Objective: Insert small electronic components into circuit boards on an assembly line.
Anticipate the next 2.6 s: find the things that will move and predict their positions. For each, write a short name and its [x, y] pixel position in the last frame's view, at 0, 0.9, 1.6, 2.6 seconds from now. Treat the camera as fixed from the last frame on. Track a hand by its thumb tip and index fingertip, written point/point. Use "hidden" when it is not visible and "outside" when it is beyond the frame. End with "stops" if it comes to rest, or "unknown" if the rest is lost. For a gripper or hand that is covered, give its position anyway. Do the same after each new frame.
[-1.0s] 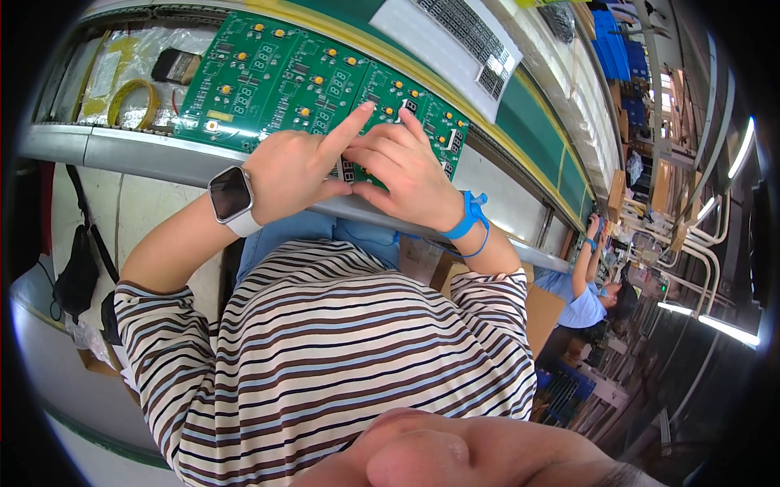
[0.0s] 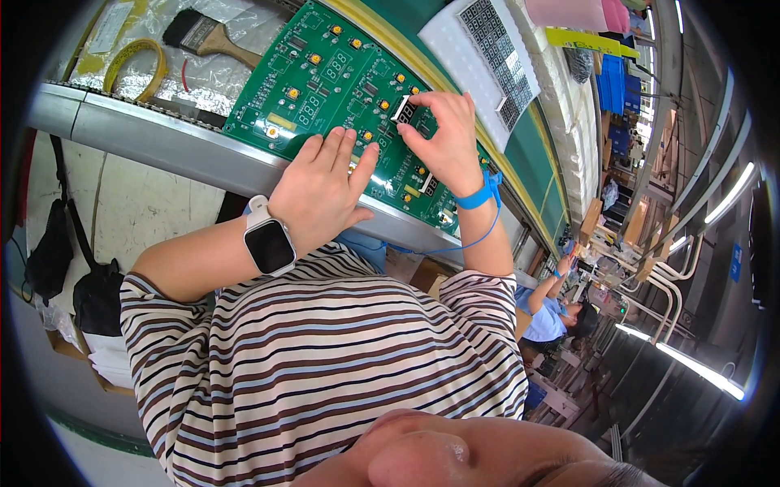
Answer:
left hand: [362, 212]/[372, 145] [356, 184]/[371, 128] [469, 96]/[483, 82] [468, 96]/[481, 80]
right hand: [405, 128]/[415, 104] [490, 122]/[504, 100] [473, 110]/[487, 91] [474, 109]/[487, 91]

